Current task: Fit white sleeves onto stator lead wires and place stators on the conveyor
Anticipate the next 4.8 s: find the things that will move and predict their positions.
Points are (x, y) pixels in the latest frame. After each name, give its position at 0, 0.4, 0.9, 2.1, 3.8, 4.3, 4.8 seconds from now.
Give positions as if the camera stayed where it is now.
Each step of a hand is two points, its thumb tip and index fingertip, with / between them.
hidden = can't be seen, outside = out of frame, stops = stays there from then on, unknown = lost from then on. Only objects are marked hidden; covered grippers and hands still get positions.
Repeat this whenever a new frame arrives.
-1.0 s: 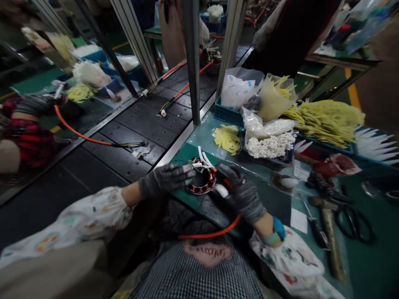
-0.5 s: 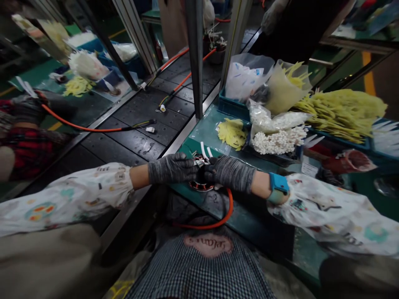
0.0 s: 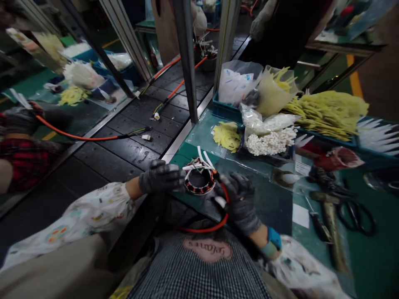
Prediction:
left hand: (177, 179)/(176, 175) (198, 168)/(202, 165) (221, 172)/(224, 175) (218, 196)/(219, 186) (216, 127)/(216, 127) (200, 198)/(206, 186) (200, 192)/(210, 183)
right hand: (218, 190)/(218, 178) (242, 184)/(233, 179) (257, 186)/(250, 173) (241, 166)/(227, 168) (214, 182)/(209, 181) (240, 165)/(227, 167) (228, 173)/(220, 175)

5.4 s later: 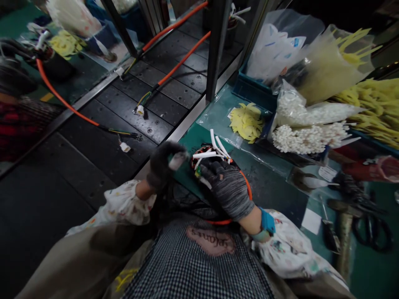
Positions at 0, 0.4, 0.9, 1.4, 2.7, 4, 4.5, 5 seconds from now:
stator with orange cable and white-sleeved leads: (208, 164) (206, 174) (206, 181) (205, 183) (205, 184) (203, 184) (204, 184) (212, 187)
black-handled screwdriver: (329, 228) (329, 228) (329, 228) (329, 228) (329, 228) (329, 228) (306, 230) (278, 232)
thin yellow insulation piece: (198, 174) hidden hidden hidden hidden hidden (215, 198) (220, 197)
left hand: (185, 154)/(192, 151) (202, 180)/(212, 151) (202, 203)/(207, 163) (200, 204)/(202, 166) (204, 206)/(205, 167) (204, 203)/(203, 169) (200, 196)/(197, 167) (206, 200)/(205, 169)
right hand: (200, 176)/(195, 167) (200, 188)/(197, 182) (199, 196)/(197, 191) (201, 198)/(197, 192) (202, 198)/(199, 195) (207, 194)/(200, 194) (313, 204)/(329, 195) (297, 248)/(273, 225)

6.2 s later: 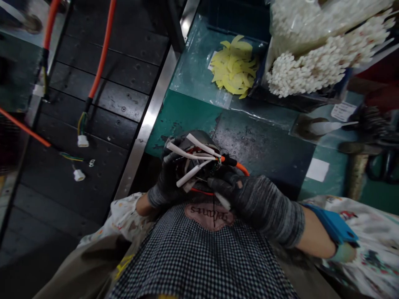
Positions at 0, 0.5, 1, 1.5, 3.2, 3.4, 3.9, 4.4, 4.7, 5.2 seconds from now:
stator with orange cable and white-sleeved leads: (197, 164) (199, 163) (211, 156) (212, 157) (226, 150) (225, 147) (226, 151) stops
black-handled screwdriver: (213, 184) (245, 185) (296, 173) (336, 163) stops
left hand: (201, 186)/(181, 153) (197, 178)/(185, 147) (207, 170)/(206, 132) (210, 173)/(215, 137) (233, 172)/(227, 129) (226, 166)/(222, 128) (232, 174)/(225, 128) stops
right hand: (218, 188)/(209, 186) (257, 189)/(241, 183) (245, 172)/(241, 158) (216, 164)/(216, 138) (229, 160)/(223, 153) (228, 159)/(220, 148) (230, 162)/(223, 158) (234, 163)/(233, 162) (234, 162)/(230, 161) (229, 162)/(224, 156)

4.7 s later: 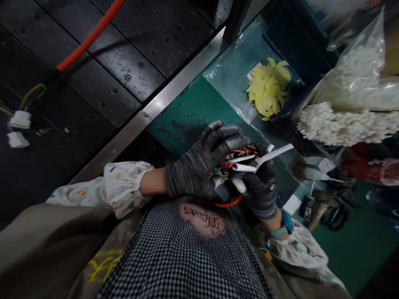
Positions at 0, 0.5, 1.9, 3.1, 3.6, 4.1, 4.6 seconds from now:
stator with orange cable and white-sleeved leads: (238, 164) (238, 163) (220, 130) (220, 133) stops
white cable tie: hidden hidden hidden (241, 172) (223, 139) (222, 154) (231, 154)
left hand: (236, 189)/(252, 143) (236, 190)/(254, 146) (190, 145)/(211, 150) (221, 154)/(217, 151) (218, 154)/(218, 151) (224, 156)/(226, 152) (223, 155)/(227, 149)
right hand: (233, 175)/(233, 173) (231, 174)/(230, 166) (237, 154)/(238, 147) (268, 194)/(255, 193) (224, 179)/(219, 169) (223, 140)/(219, 138) (233, 146)/(230, 141)

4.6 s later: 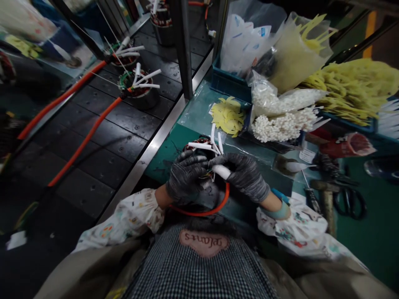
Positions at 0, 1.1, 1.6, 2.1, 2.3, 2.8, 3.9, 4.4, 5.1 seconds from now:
thin yellow insulation piece: hidden hidden (205, 174) (207, 170) (207, 169) (207, 168) (213, 168) stops
white cable tie: (213, 173) (218, 163) hidden hidden hidden hidden hidden hidden hidden
white cable tie: hidden hidden hidden hidden hidden hidden (218, 185) (215, 184) (206, 157)
left hand: (209, 175)/(211, 169) (207, 177)/(208, 174) (185, 167)/(191, 170) (193, 168)/(194, 169) (196, 169)/(197, 170) (198, 170)/(196, 169) (206, 174)/(199, 169) (202, 175)/(199, 169) (200, 177)/(204, 169)
right hand: (211, 166)/(208, 163) (220, 145)/(223, 138) (204, 157)/(201, 146) (231, 151)/(228, 148) (247, 141)/(246, 133) (299, 126)/(300, 127) (255, 188)/(248, 193) (241, 186)/(235, 194) (207, 182)/(207, 178)

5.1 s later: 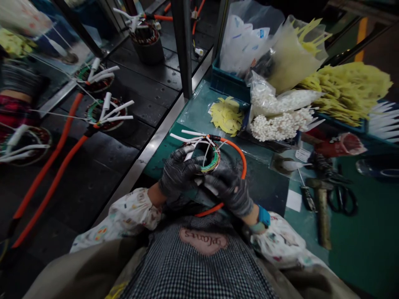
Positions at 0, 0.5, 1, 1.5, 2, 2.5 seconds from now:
white cable tie: (206, 156) (203, 171) (207, 174) (203, 178) stops
small white glue bottle with pointed nozzle: (291, 165) (291, 165) (291, 165) (291, 165) (291, 165) (280, 170)
left hand: (200, 176)/(203, 168) (201, 176)/(203, 169) (202, 176)/(205, 170) (203, 175)/(203, 170) (186, 179)/(178, 154) (204, 146)/(203, 131)
right hand: (206, 181)/(207, 177) (204, 159)/(199, 158) (205, 165)/(203, 165) (200, 175)/(194, 177) (306, 171)/(304, 171) (258, 176)/(256, 174)

